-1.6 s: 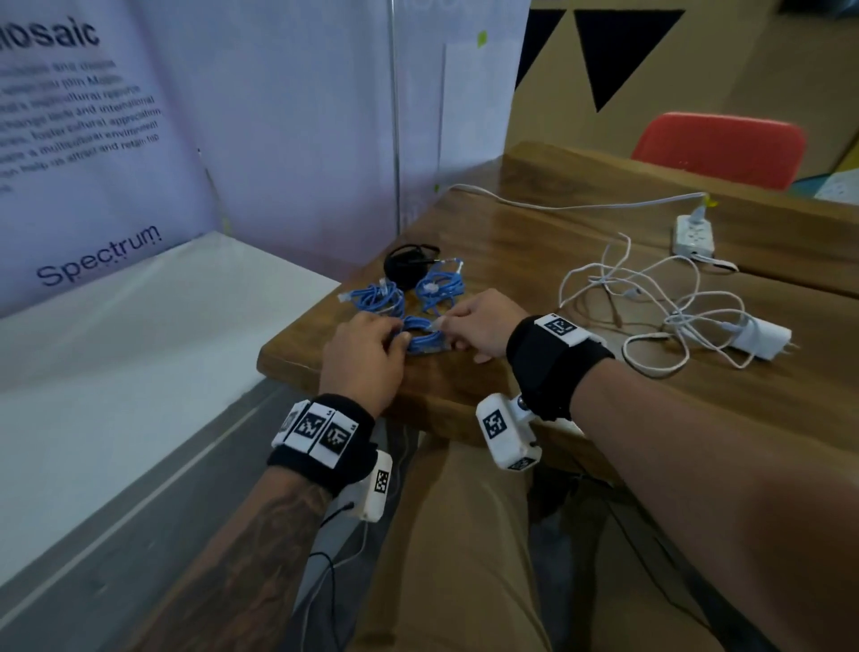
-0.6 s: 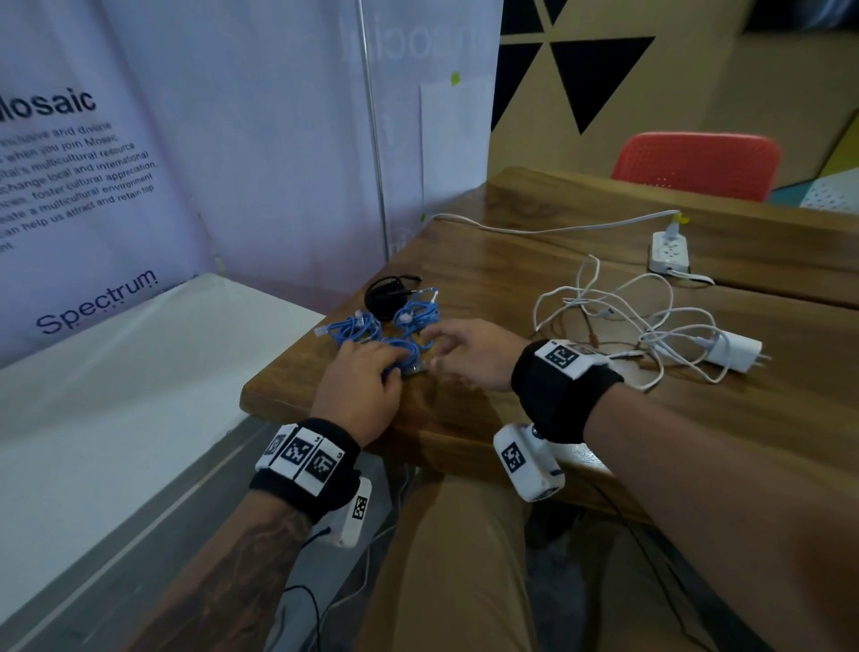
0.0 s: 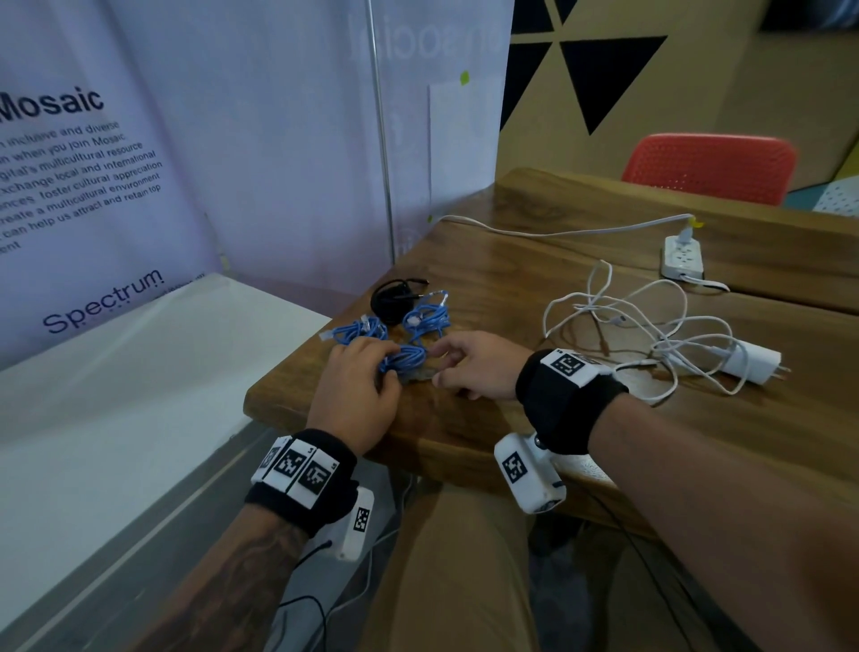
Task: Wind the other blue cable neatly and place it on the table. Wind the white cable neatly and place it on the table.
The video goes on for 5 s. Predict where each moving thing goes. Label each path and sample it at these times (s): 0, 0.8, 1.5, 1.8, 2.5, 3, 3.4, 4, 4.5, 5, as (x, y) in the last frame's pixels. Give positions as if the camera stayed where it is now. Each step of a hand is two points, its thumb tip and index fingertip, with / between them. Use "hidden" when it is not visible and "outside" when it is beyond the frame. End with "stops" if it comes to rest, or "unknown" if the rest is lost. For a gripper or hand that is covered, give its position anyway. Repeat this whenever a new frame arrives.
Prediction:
white USB cable: (631, 308) (646, 308) (723, 305) (758, 300) outside outside outside (701, 638) (795, 508) (606, 619)
left hand: (393, 371)/(398, 346) (604, 303)/(585, 290) (581, 242)/(584, 257) (591, 265)/(588, 262) (754, 246)/(763, 252) outside (826, 254)/(789, 308) (778, 492)/(788, 530) (659, 540)/(684, 590) (604, 481)/(638, 495)
right hand: (430, 379)/(427, 352) (684, 332)/(686, 323) outside outside outside outside unknown

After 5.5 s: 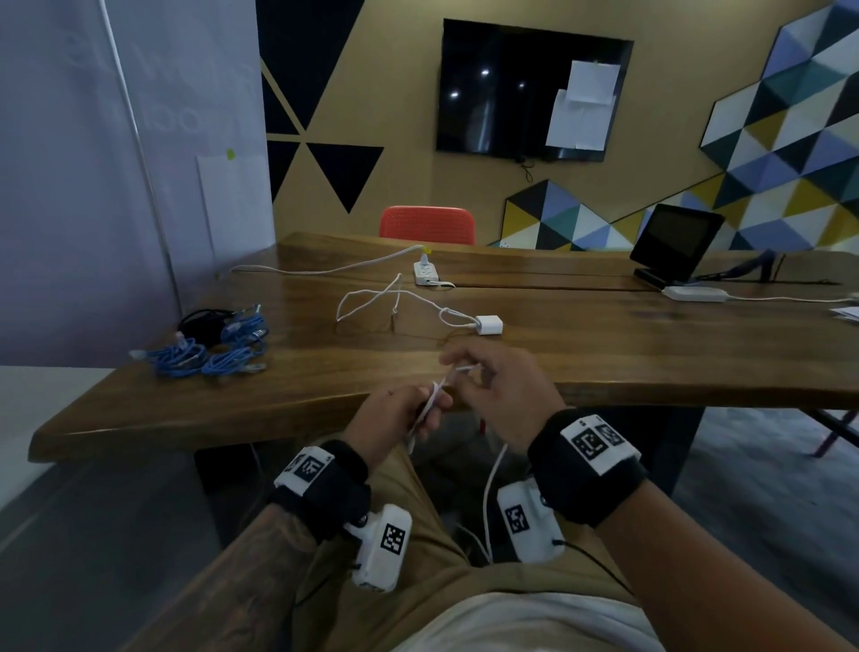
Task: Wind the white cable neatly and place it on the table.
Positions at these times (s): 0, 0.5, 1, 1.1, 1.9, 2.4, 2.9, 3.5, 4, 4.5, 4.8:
white USB cable: (443, 387) (413, 410) (431, 396) (446, 392) (407, 401) (448, 387) (406, 395) (449, 402) stops
left hand: (427, 392)/(447, 406) (392, 353)/(406, 345) (422, 388)/(439, 389) (441, 389)/(459, 406) (393, 372)/(408, 365) (433, 371)/(458, 381) (398, 370)/(414, 371) (426, 372)/(426, 394) (428, 364)/(440, 390) stops
right hand: (451, 373)/(441, 363) (424, 448)/(417, 465) (447, 393)/(439, 392) (465, 364)/(456, 360) (433, 424)/(432, 437) (470, 369)/(456, 367) (436, 415)/(428, 423) (453, 380)/(441, 388) (454, 380)/(454, 391) (483, 364)/(484, 378) (487, 362)/(481, 369)

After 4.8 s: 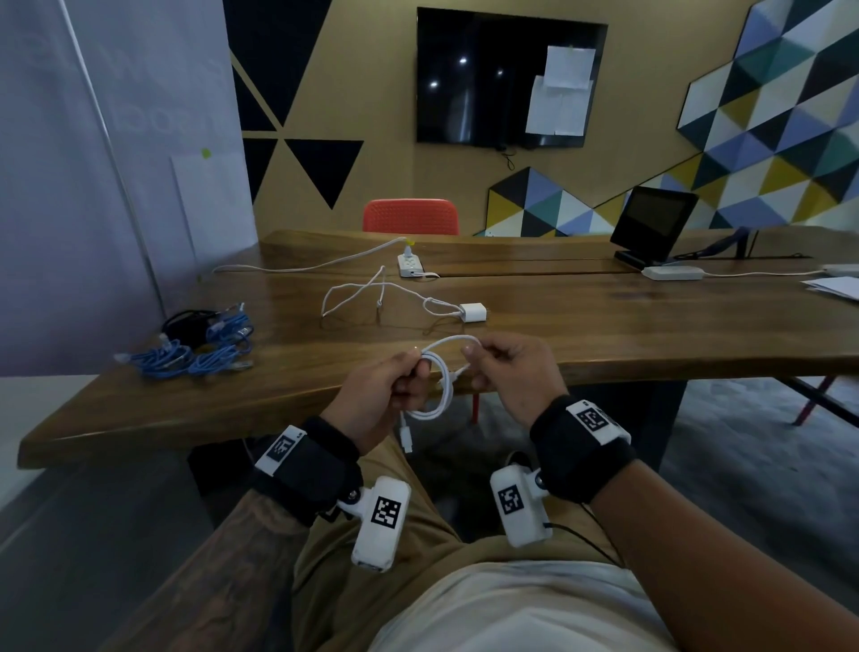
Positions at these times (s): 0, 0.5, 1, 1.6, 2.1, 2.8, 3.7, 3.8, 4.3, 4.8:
white USB cable: (432, 382) (437, 365) (430, 373) (424, 382) (432, 397) (350, 350) (281, 347) stops
white cable with charger plug: (424, 300) (424, 300) (424, 300) (424, 300) (424, 300) (424, 300) (424, 300) (424, 300) (420, 307) (425, 335)
left hand: (414, 351)/(425, 376) (415, 342)/(439, 363) (435, 352)/(453, 357) (424, 349)/(436, 381) (429, 360)/(432, 394) (331, 336)/(339, 337) (275, 365)/(283, 353) (285, 366)/(295, 357) (377, 362)/(382, 365) (430, 368)/(419, 343)
right hand: (468, 347)/(463, 353) (415, 398)/(420, 353) (433, 363)/(421, 354) (443, 347)/(432, 333) (483, 307)/(472, 305) (361, 353)/(359, 351) (312, 352)/(316, 357) (335, 328)/(340, 336) (438, 333)/(449, 330) (431, 312)/(426, 313)

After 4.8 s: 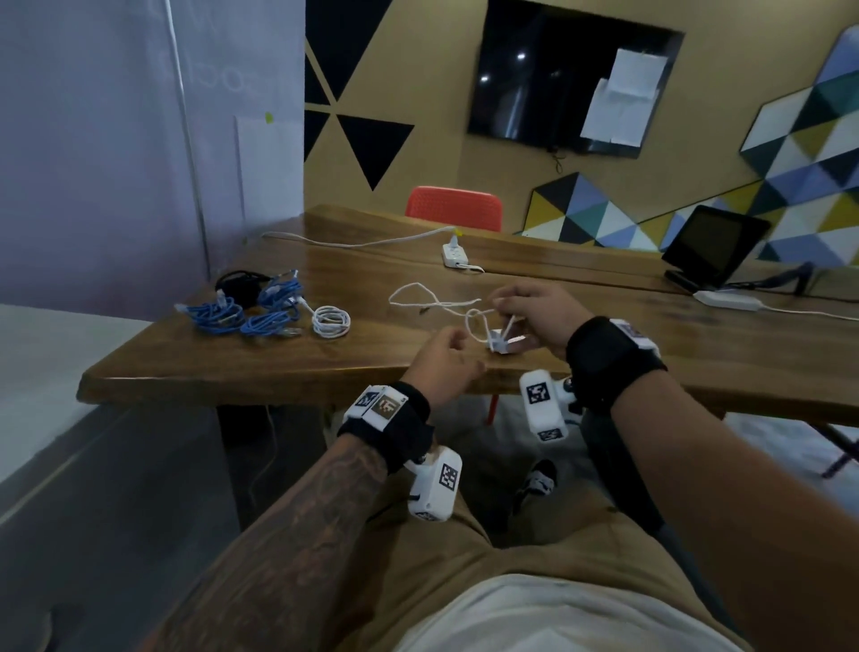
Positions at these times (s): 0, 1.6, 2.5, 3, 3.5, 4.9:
white cable with charger plug: (483, 327) (486, 332) (473, 366) (506, 359) (465, 324) (505, 382)
left hand: (484, 361)/(474, 334) (447, 320)/(454, 319) (482, 337)/(497, 346) (494, 294)/(504, 286) (432, 266)/(434, 263) (510, 327)/(529, 346)
right hand: (493, 304)/(488, 305) (552, 288)/(590, 323) (537, 296)/(529, 299) (492, 327)/(474, 313) (444, 399)/(440, 401) (535, 321)/(516, 320)

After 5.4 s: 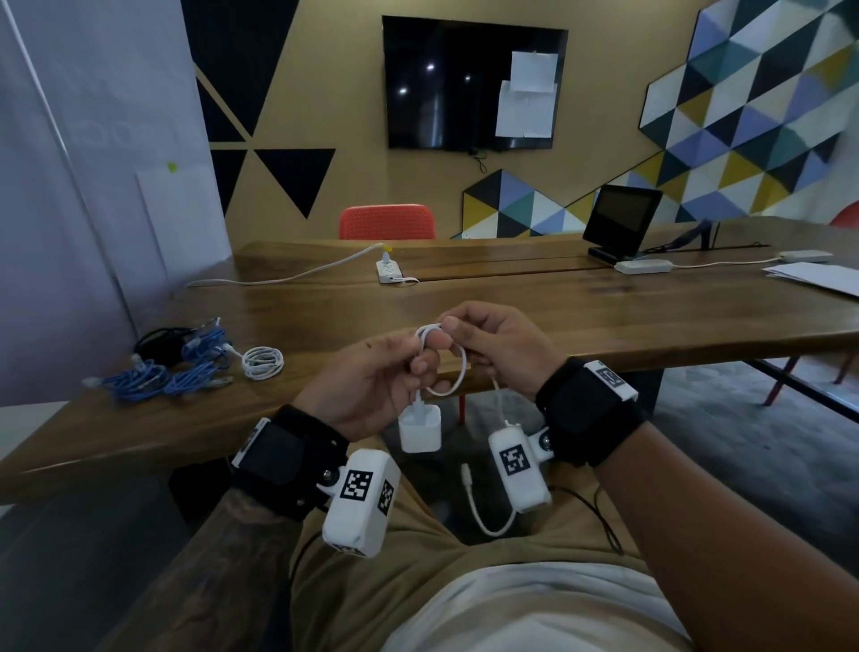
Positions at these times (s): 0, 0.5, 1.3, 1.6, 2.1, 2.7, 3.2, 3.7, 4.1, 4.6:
white cable with charger plug: (428, 386) (422, 392) (382, 368) (374, 392) (408, 416) (371, 380) (351, 365) (352, 365) (400, 383) (408, 373)
left hand: (418, 338)/(448, 342) (417, 322)/(442, 324) (346, 315)/(354, 307) (366, 336)/(379, 334) (428, 368)/(431, 393) (347, 334)/(340, 348) (317, 327)/(315, 340) (317, 326)/(314, 339) (383, 338)/(379, 355) (375, 316)/(387, 313)
right hand: (446, 322)/(435, 330) (433, 333)/(415, 326) (403, 457)/(389, 455) (413, 412)/(417, 426) (436, 361)/(434, 355) (466, 350)/(449, 365) (491, 350)/(501, 351) (461, 397)/(457, 414) (426, 380)/(411, 372) (410, 427)/(396, 436)

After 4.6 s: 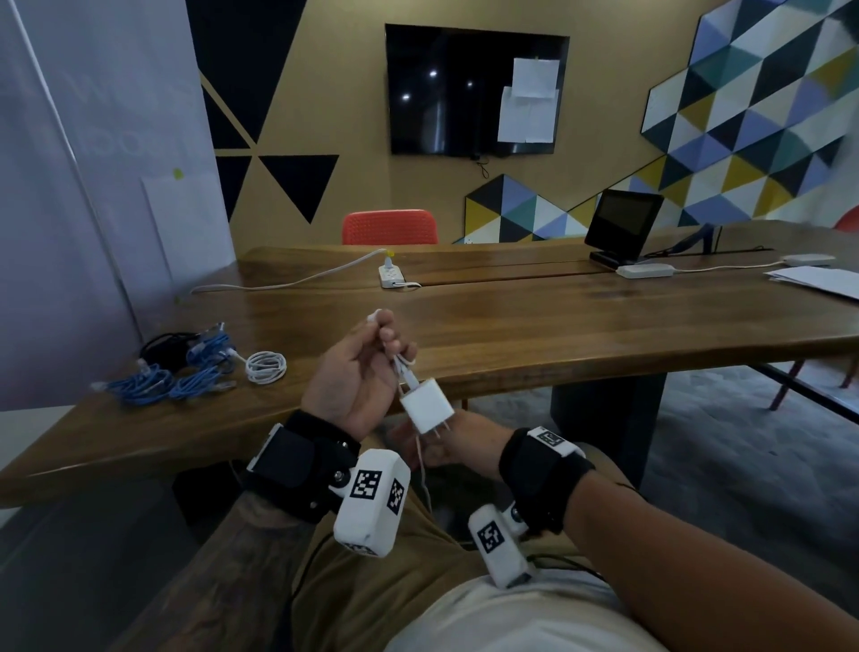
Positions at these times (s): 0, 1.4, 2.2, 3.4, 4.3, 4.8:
white cable with charger plug: (409, 378) (426, 399) (390, 356) (426, 378) (420, 379) (427, 384)
left hand: (376, 321)/(388, 319) (419, 346)/(424, 375) (346, 318)/(349, 313) (396, 328)/(415, 355) (400, 324)/(415, 352) (433, 343)/(448, 348)
right hand: (411, 431)/(397, 441) (439, 348)/(428, 348) (420, 416)/(404, 426) (427, 347)/(412, 350) (422, 358)/(417, 319) (436, 326)/(433, 343)

